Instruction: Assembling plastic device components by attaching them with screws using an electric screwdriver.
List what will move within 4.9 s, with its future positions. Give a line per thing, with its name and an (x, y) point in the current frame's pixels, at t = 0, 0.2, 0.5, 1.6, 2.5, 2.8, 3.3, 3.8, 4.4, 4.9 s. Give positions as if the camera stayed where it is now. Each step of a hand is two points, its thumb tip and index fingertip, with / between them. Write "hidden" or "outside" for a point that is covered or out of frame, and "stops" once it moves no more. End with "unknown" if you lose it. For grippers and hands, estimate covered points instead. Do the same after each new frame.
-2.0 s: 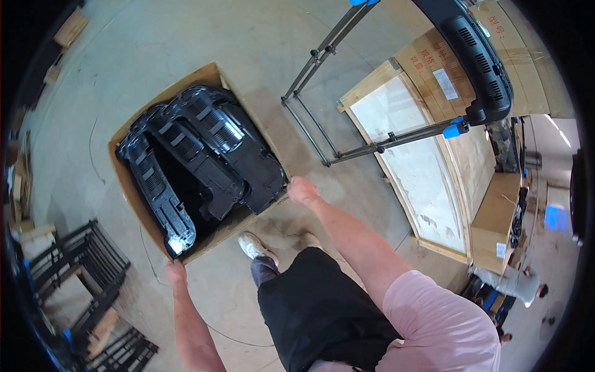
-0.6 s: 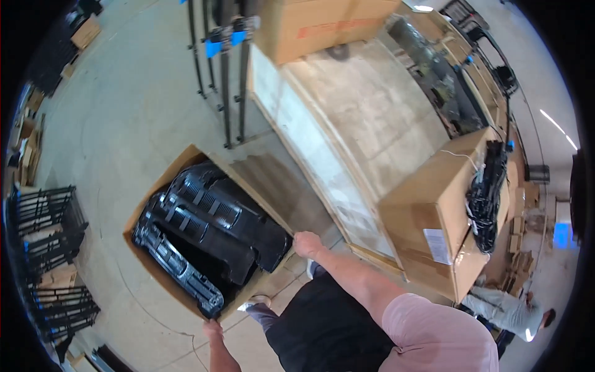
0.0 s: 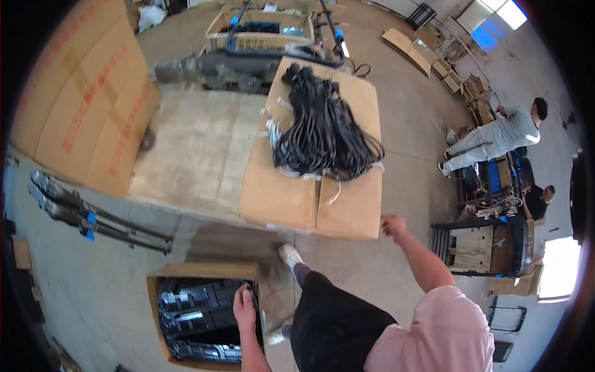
open cardboard box of black plastic covers: (205, 314) (205, 314) (205, 314) (205, 314) (204, 329) (205, 328) (201, 328) (203, 330) (200, 325) (200, 323)
left hand: (248, 293)/(247, 288) (234, 237)/(239, 223) (225, 236)/(236, 214) (253, 245)/(253, 236) (231, 361)/(239, 365) (231, 360)/(240, 367) (226, 362)/(231, 366) (221, 363)/(231, 370) (219, 357)/(230, 360) (221, 361)/(230, 364)
right hand: (383, 216)/(382, 219) (402, 129)/(395, 131) (379, 90)/(370, 88) (401, 87)/(403, 82) (217, 265)/(224, 254) (219, 265)/(226, 253) (221, 265)/(225, 257) (208, 259)/(218, 245) (209, 261)/(219, 250) (213, 267)/(219, 259)

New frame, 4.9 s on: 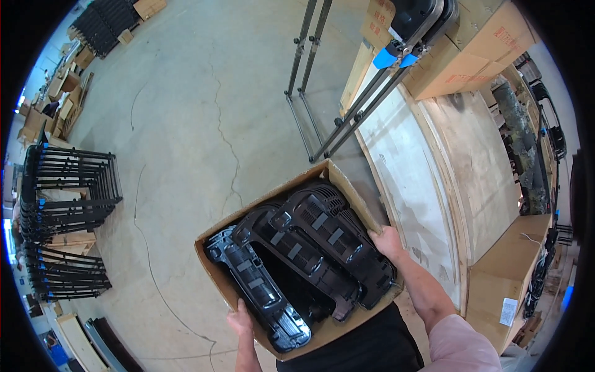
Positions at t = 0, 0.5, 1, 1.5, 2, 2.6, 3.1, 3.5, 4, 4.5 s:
open cardboard box of black plastic covers: (299, 260) (313, 268) (424, 283) (539, 215) (512, 196) (515, 193) (533, 183) (514, 193) (506, 180) (519, 163)
left hand: (240, 299)/(239, 308) (229, 320)/(231, 327) outside unknown
right hand: (371, 232)/(378, 232) (397, 236)/(404, 232) (537, 207)/(532, 201) unknown

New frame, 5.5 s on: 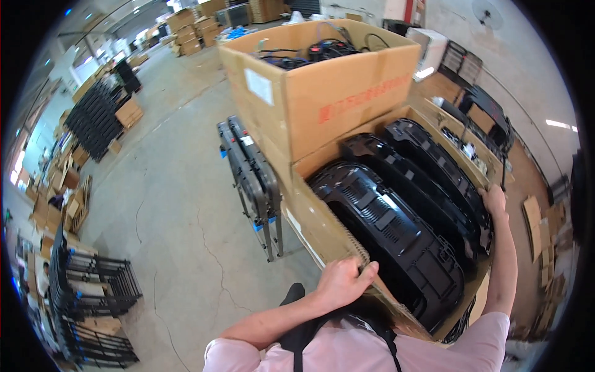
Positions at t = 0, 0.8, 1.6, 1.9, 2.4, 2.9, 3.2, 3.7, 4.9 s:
open cardboard box of black plastic covers: (395, 221) (412, 223) stops
closed cardboard box topped with power cords: (459, 322) (459, 322) (459, 322) (459, 322) (463, 324) (453, 308) (459, 306) (455, 299) (447, 300)
left hand: (376, 266)/(356, 277) (328, 294)/(316, 298) (304, 334)/(299, 328) (333, 338)/(327, 334) (397, 321)/(377, 317) (384, 332)/(372, 327) (388, 342)/(372, 337) (379, 349)/(367, 342) (480, 211)/(472, 216)
right hand: (480, 190)/(486, 191) (507, 242)/(508, 236) outside outside outside (481, 322)/(472, 322) (484, 280)/(476, 281) (479, 279)/(474, 277) (498, 276)/(495, 274)

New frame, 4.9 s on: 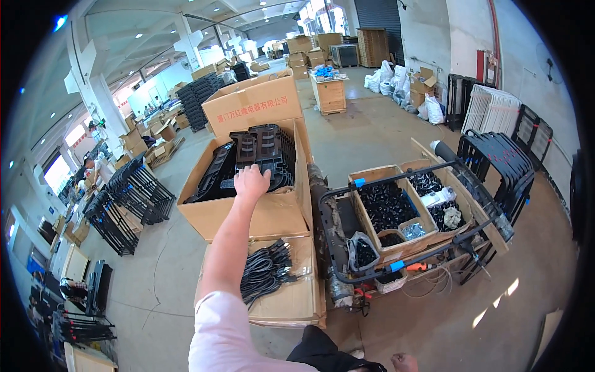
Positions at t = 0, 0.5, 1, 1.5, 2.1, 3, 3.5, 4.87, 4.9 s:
black vented plastic cover: (244, 172) (264, 139) (357, 201) (348, 240) (345, 240) stops
orange electric screwdriver: (416, 267) (416, 267) (416, 267) (416, 267) (416, 267) (416, 267) (430, 265) (477, 220) (475, 218)
left hand: (266, 173)/(256, 173) (255, 158)/(250, 170) (367, 255)/(365, 266) (323, 284)/(321, 279) (342, 277)/(330, 273) (398, 284)/(393, 273) (392, 291)/(390, 287) (389, 269)/(394, 268) (389, 270)/(394, 269)
right hand: (391, 359)/(394, 357) (412, 332)/(413, 329) (377, 206)/(362, 209) (352, 231)/(352, 232) (347, 238)/(348, 239) (420, 279)/(417, 284) (422, 265)/(419, 266) (467, 235)/(466, 212) (465, 231)/(465, 209)

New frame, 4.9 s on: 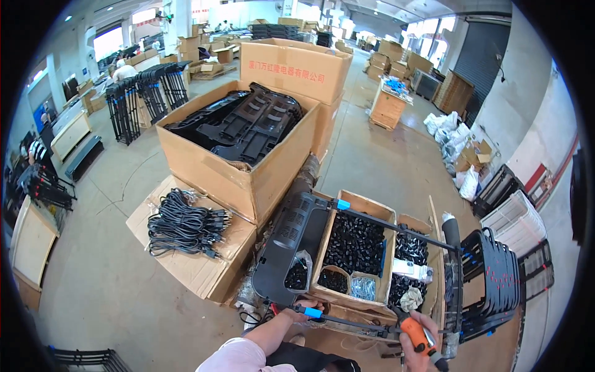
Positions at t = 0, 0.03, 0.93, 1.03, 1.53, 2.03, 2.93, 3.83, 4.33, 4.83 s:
orange electric screwdriver: (417, 336) (418, 331) (362, 306) (358, 301) (333, 264) (312, 230) (296, 224) (286, 221) (284, 222) (314, 231)
handful of small black screws: hidden hidden (294, 328) (292, 316) (297, 274) (286, 255) hidden hidden hidden hidden
left hand: (316, 301)/(321, 304) (315, 302)/(320, 305) (294, 315)/(299, 319) (291, 303)/(296, 309) (294, 262)/(299, 263) (281, 243)/(288, 244) (270, 253)/(265, 249) (272, 254)/(269, 249) (272, 253)/(269, 249) (267, 267)/(275, 267)
right hand: (397, 339)/(415, 316) (398, 333)/(417, 311) (347, 311)/(354, 292) (341, 308)/(348, 287) (321, 272)/(329, 250) (299, 237)/(306, 219) (283, 231)/(289, 215) (276, 229)/(279, 215) (274, 229)/(276, 218) (299, 237)/(309, 220)

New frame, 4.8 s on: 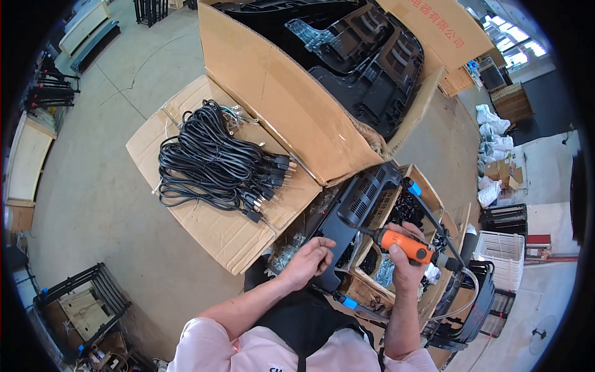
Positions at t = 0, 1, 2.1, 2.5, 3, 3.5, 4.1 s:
orange electric screwdriver: (407, 247) (373, 339) (365, 306) (358, 306) (358, 309) (363, 315) (348, 303)
handful of small black screws: hidden (323, 316) (316, 310) (312, 307) (313, 299) stops
left hand: (325, 247)/(332, 247) (324, 303)/(331, 308) (321, 298)/(327, 301) (320, 298)/(327, 300) (317, 286)/(322, 290) (316, 280)/(323, 283) (313, 284)/(323, 288)
right hand: (391, 249)/(404, 225) (360, 342)/(374, 325) (350, 307)/(359, 291) (345, 308)/(350, 294) (344, 310)/(352, 293) (347, 317)/(358, 297) (333, 304)/(342, 285)

